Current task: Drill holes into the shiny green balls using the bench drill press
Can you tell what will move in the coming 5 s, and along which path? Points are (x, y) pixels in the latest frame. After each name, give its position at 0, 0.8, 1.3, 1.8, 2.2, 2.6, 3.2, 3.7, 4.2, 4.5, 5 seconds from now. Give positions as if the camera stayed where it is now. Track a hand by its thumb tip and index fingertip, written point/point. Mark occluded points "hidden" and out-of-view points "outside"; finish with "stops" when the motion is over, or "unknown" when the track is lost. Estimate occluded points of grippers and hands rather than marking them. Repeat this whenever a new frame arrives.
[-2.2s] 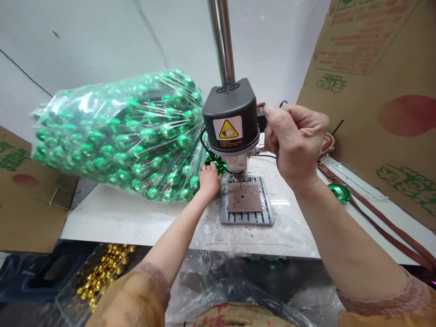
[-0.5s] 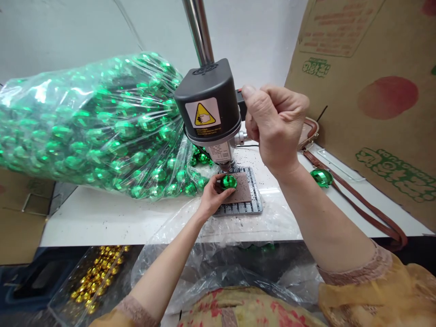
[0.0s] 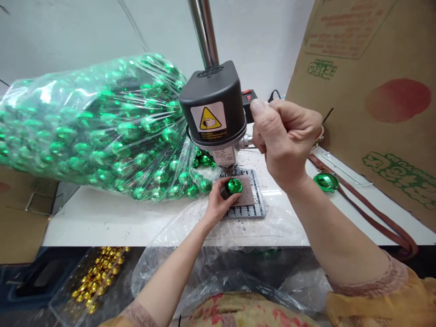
shiny green ball: (234, 186) (234, 187) (234, 187) (234, 186) (235, 231) (246, 262) hidden hidden hidden hidden hidden
shiny green ball: hidden hidden hidden hidden hidden hidden hidden (204, 172) (215, 185) (222, 184) (230, 184)
drill press feed lever: (262, 136) (259, 150) (259, 154) (260, 146) (260, 131) (260, 133) (259, 131) (259, 133) (261, 135) (263, 133) (263, 132)
left hand: (240, 193)/(230, 179) (240, 193)/(231, 179) (240, 192)/(231, 179) (240, 192)/(230, 179) (240, 243)/(241, 227) (214, 217)/(226, 210) (218, 168)/(219, 157) (202, 172)/(201, 164) (218, 184)/(213, 174) (226, 186)/(221, 176) (235, 190)/(228, 175)
right hand: (250, 102)/(266, 147) (257, 142)/(278, 170) (253, 157)/(277, 179) (253, 138)/(272, 171) (246, 84)/(267, 131) (249, 96)/(264, 140) (248, 92)/(264, 142) (248, 94)/(263, 141) (249, 92)/(267, 142) stops

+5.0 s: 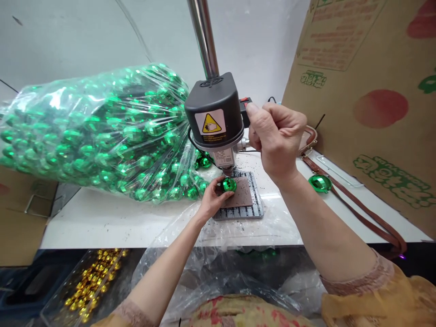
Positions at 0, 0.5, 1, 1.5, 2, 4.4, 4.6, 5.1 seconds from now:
drill press feed lever: (258, 135) (256, 136) (255, 141) (255, 150) (255, 152) (255, 131) (260, 132) (262, 134)
right hand: (246, 102)/(263, 142) (245, 102)/(264, 142) (248, 112)/(262, 150) (252, 141)/(272, 167) (252, 151)/(270, 174) (243, 102)/(264, 134) (240, 98)/(269, 128) (227, 88)/(258, 126)

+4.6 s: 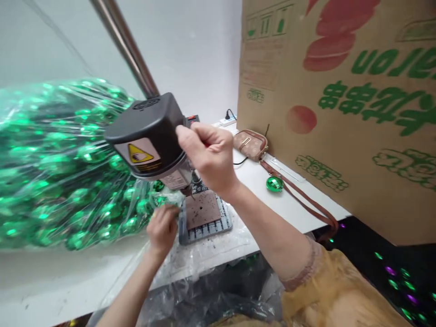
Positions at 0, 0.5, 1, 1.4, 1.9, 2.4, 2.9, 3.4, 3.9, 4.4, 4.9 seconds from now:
shiny green ball: (275, 184) (276, 182) (230, 203) (176, 228) (184, 210) (193, 204) (197, 204) (197, 208) stops
drill press feed lever: (198, 158) (201, 159) (199, 160) (196, 160) (192, 164) (192, 160) (191, 159) (188, 162) (193, 172) (198, 176) (202, 180)
left hand: (176, 214)/(183, 212) (279, 190)/(278, 174) unknown
right hand: (172, 126)/(204, 154) (143, 122)/(198, 150) (171, 126)/(206, 154) (175, 127)/(201, 161) (164, 125)/(201, 162) (168, 124)/(202, 161) (176, 128)/(200, 163) (167, 126)/(200, 162) (186, 151)/(210, 182) unknown

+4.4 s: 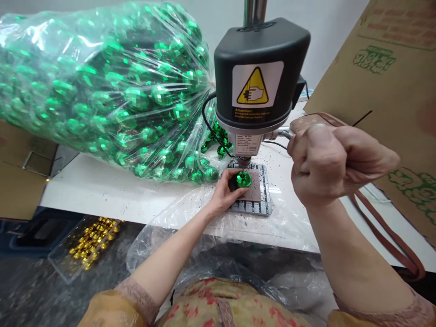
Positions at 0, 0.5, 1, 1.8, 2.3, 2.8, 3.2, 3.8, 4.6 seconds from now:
shiny green ball: (244, 179) (244, 179) (244, 180) (239, 184) (235, 254) hidden hidden hidden hidden
shiny green ball: hidden hidden hidden hidden hidden hidden (217, 161) (227, 174) (239, 179)
drill press feed lever: (296, 142) (290, 150) (289, 148) (303, 125) (300, 124) (300, 121) (303, 120) (317, 116) (317, 119)
left hand: (249, 188)/(241, 172) (250, 188)/(241, 172) (250, 188)/(241, 172) (245, 190)/(237, 177) (239, 261)/(255, 259) (229, 152)/(229, 145) (220, 169)/(220, 155) (230, 172)/(228, 163) (243, 185)/(238, 170)

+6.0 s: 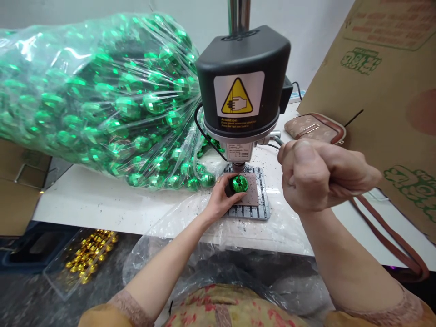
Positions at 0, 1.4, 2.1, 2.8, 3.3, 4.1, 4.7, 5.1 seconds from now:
shiny green ball: (239, 184) (238, 223) hidden hidden hidden hidden hidden hidden
shiny green ball: hidden hidden hidden hidden hidden (219, 183) (228, 178) (235, 178)
drill press feed lever: (285, 150) (305, 131) (301, 125) (300, 123) (300, 124) (300, 129) stops
left hand: (245, 192)/(238, 175) (246, 236)/(240, 212) (207, 162)/(215, 160) unknown
right hand: (294, 144)/(311, 182) (308, 60)/(319, 131) (309, 64)/(311, 140) (308, 75)/(308, 145) (308, 76)/(310, 146) (313, 72)/(309, 142) (322, 67)/(312, 141) (322, 64)/(315, 143)

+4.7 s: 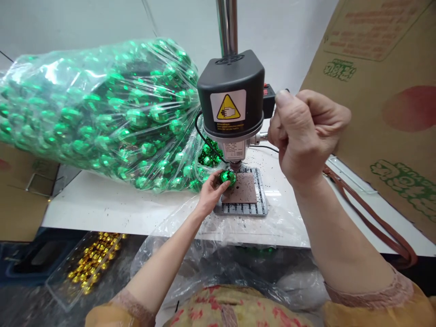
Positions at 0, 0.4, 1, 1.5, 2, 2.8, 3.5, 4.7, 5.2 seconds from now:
shiny green ball: (228, 178) (234, 178) (238, 183) (239, 183) (238, 184) (238, 184) (249, 262) hidden hidden
drill press feed lever: (277, 131) (276, 131) (275, 129) (274, 142) (272, 147) (271, 152) (274, 129) stops
left hand: (230, 180)/(225, 170) (237, 183)/(231, 170) (243, 190)/(236, 175) (244, 190)/(236, 176) (244, 189)/(236, 176) (245, 189)/(236, 176) (251, 278)/(261, 272) (226, 183)/(221, 173) (236, 188)/(229, 175)
right hand: (279, 88)/(287, 138) (279, 86)/(289, 139) (276, 88)/(290, 136) (277, 127)/(288, 165) (277, 140)/(289, 174) (265, 155)/(289, 181) (272, 89)/(286, 135) (277, 91)/(288, 138) (282, 87)/(290, 139)

